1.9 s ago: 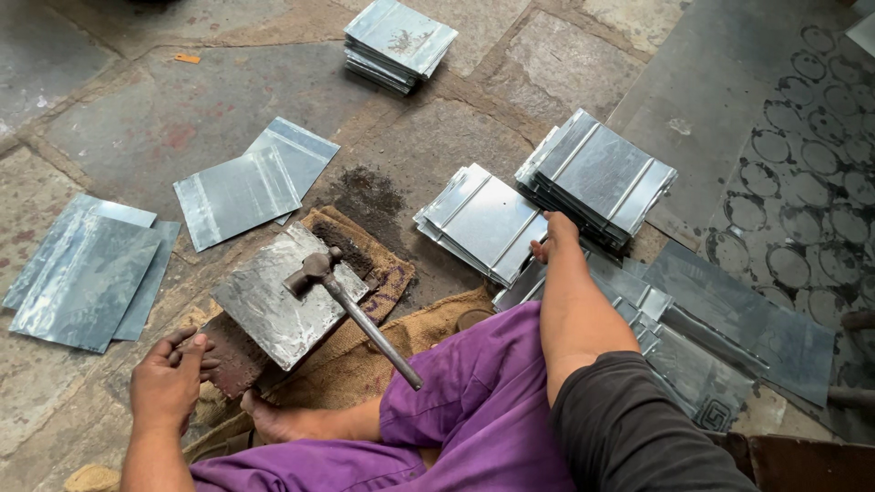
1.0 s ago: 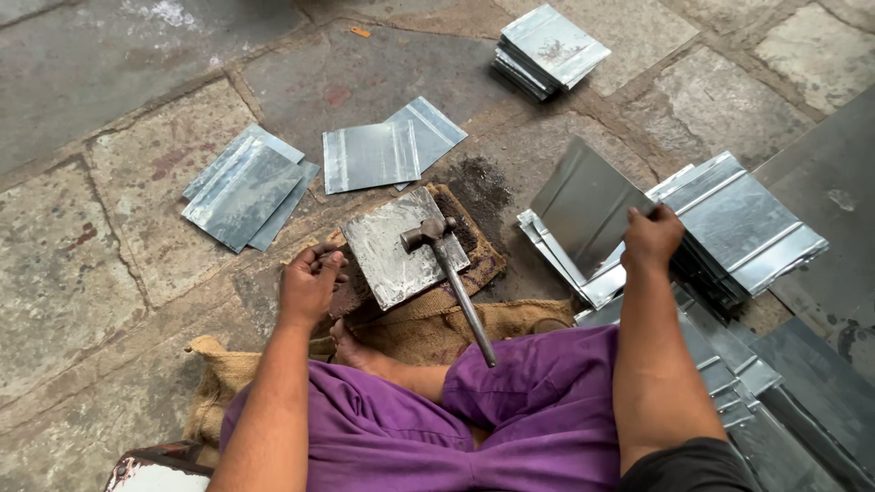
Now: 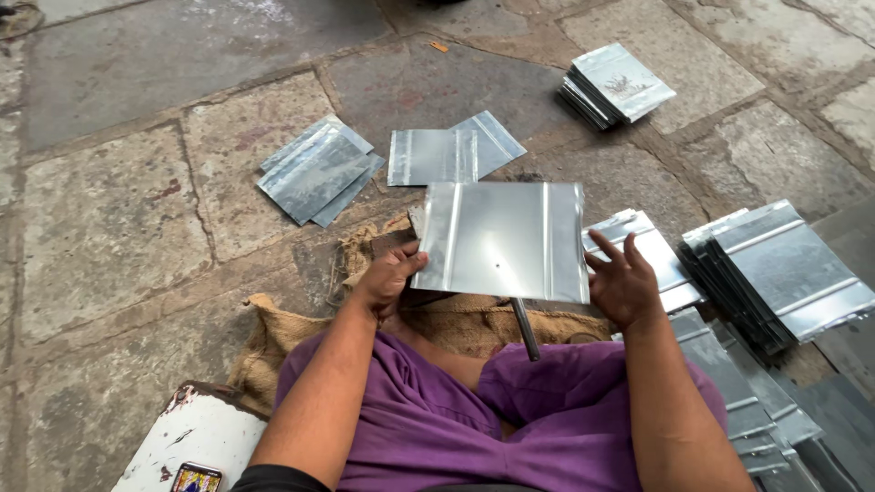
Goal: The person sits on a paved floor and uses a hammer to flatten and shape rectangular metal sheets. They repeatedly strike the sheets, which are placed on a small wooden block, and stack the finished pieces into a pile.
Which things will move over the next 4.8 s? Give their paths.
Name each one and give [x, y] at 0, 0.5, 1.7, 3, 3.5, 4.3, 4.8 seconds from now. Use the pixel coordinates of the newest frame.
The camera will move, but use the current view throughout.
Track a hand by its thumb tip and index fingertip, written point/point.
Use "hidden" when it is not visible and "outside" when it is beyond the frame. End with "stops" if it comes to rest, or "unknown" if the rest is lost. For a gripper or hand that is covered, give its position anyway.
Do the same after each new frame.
ball-peen hammer: [520, 307] [520, 307] [439, 241] [454, 263] [431, 227] [453, 285] [446, 259]
ribbed metal sheet with a small hole: [502, 241] [580, 226] [527, 250] stops
left hand: [429, 257]/[440, 251] [486, 288]/[467, 289] [435, 282]/[426, 247] [444, 292]/[440, 281] [434, 275]/[438, 262] [448, 301]/[441, 309] [449, 293]/[447, 295]
right hand: [617, 242]/[587, 237] [635, 247]/[628, 238] [581, 245]/[576, 240] [583, 247]/[577, 246] stops

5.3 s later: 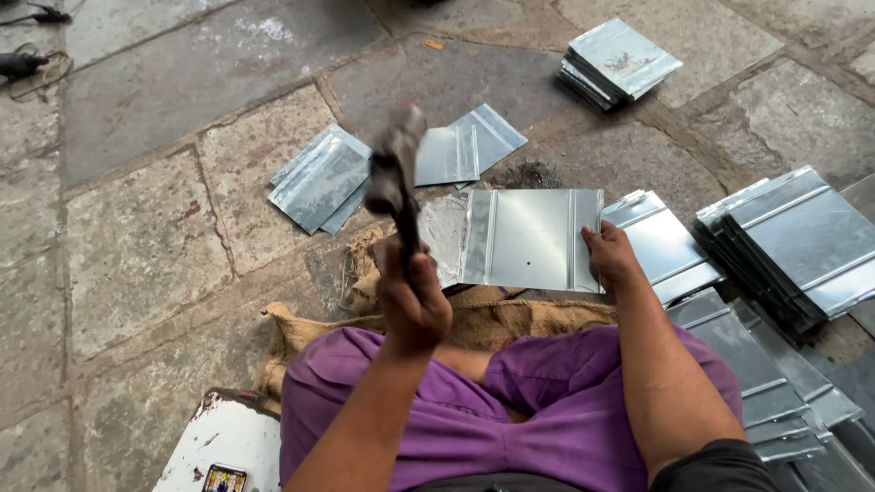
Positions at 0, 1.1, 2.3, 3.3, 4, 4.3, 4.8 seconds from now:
ball-peen hammer: [405, 216] [390, 190] [419, 185] [450, 241] [457, 223] [429, 212] [439, 242]
left hand: [422, 263]/[429, 260] [408, 240]/[420, 247] [425, 232]/[434, 245] [445, 252]/[441, 264] [451, 247]/[450, 263] [439, 250]/[440, 254] [448, 275]/[446, 273]

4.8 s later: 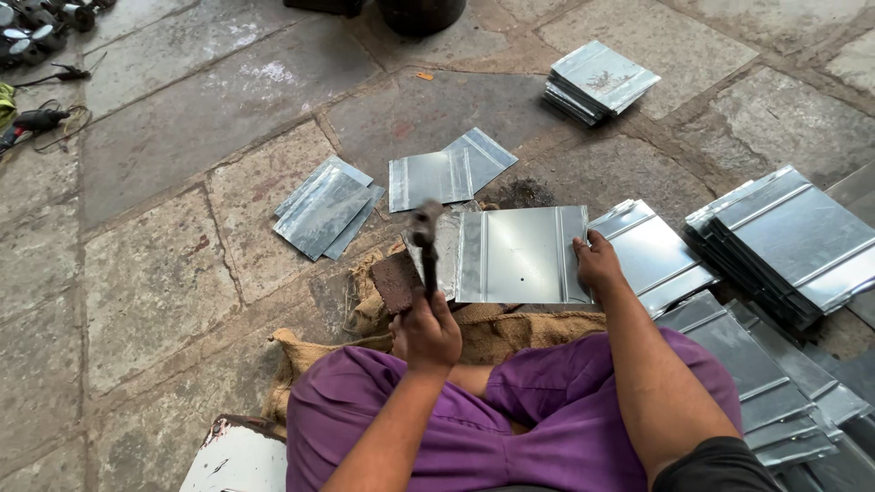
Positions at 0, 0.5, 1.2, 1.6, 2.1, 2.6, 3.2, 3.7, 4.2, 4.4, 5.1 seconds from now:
ball-peen hammer: [428, 262] [441, 278] [423, 270] [396, 259] [365, 257] [392, 249] [435, 275] [432, 268] [437, 268] [419, 268] [440, 286]
ribbed metal sheet with a small hole: [524, 256] [524, 252] [518, 248] [500, 257] [501, 221] [510, 254] [520, 249] stops
left hand: [438, 293]/[437, 292] [439, 304]/[431, 310] [427, 298]/[425, 309] [402, 285]/[415, 300] [377, 287]/[395, 298] [396, 281]/[400, 284] [431, 307]/[428, 310] [434, 303]/[431, 313] [436, 303]/[434, 312] [431, 303]/[430, 305] [435, 307]/[424, 313]
right hand: [574, 239]/[578, 234] [578, 237]/[578, 234] [580, 255]/[566, 232] [561, 279]/[543, 261] [549, 248]/[549, 246] [555, 249]/[556, 243] [564, 245]/[562, 243] stops

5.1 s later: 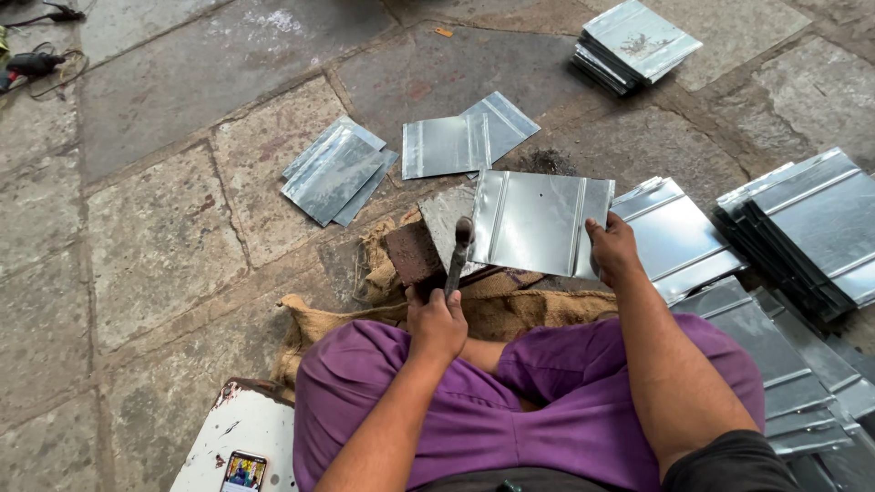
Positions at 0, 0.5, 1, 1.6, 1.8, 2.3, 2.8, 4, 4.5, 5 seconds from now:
ball-peen hammer: [458, 260] [460, 251] [459, 256] [460, 242] [433, 209] [427, 197] [424, 196] [433, 217] [433, 208] [419, 202]
left hand: [452, 281]/[440, 286] [457, 277]/[446, 284] [454, 275]/[442, 284] [454, 274]/[447, 285] [444, 254]/[445, 261] [437, 244]/[439, 253] [437, 241]/[441, 247] [444, 251]/[443, 254] [444, 245]/[444, 250] [437, 242]/[440, 247]

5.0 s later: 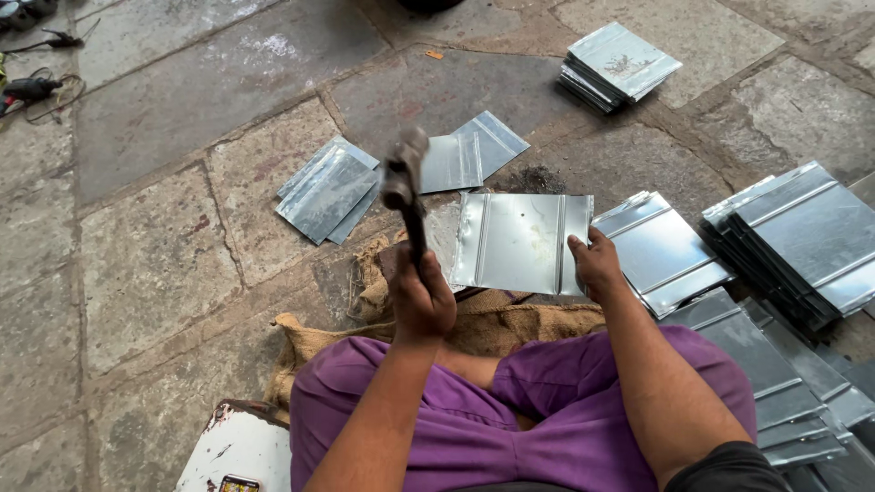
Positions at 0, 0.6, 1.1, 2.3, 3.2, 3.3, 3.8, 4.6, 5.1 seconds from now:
ball-peen hammer: [412, 219] [445, 244] [434, 233] [443, 228] [453, 248] [453, 232] [448, 233] [414, 204] [415, 203]
left hand: [430, 258]/[434, 262] [446, 271]/[442, 282] [438, 266]/[438, 271] [442, 257]/[440, 270] [449, 266]/[443, 277] [448, 262]/[443, 274] [445, 259]/[440, 271] [433, 241]/[437, 248] [431, 245]/[434, 253]

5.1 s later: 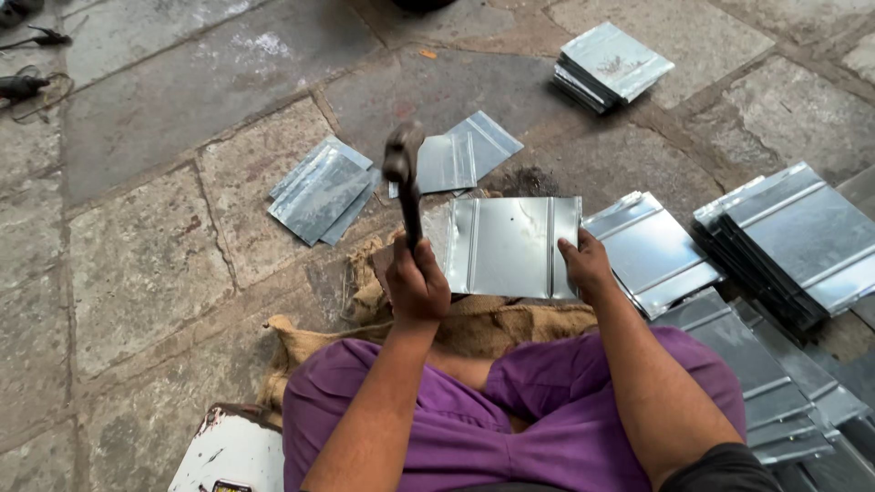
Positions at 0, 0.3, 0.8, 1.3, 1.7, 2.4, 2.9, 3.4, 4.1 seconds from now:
ball-peen hammer: [409, 205] [436, 227] [443, 230] [440, 227] [432, 222] [431, 208] [433, 209] [425, 205] [439, 223]
left hand: [424, 248]/[428, 255] [433, 256]/[429, 269] [434, 256]/[434, 272] [435, 250]/[429, 263] [432, 248]/[432, 258] [430, 238]/[430, 255] [434, 241]/[432, 254] [429, 236]/[427, 249] [432, 243]/[426, 257]

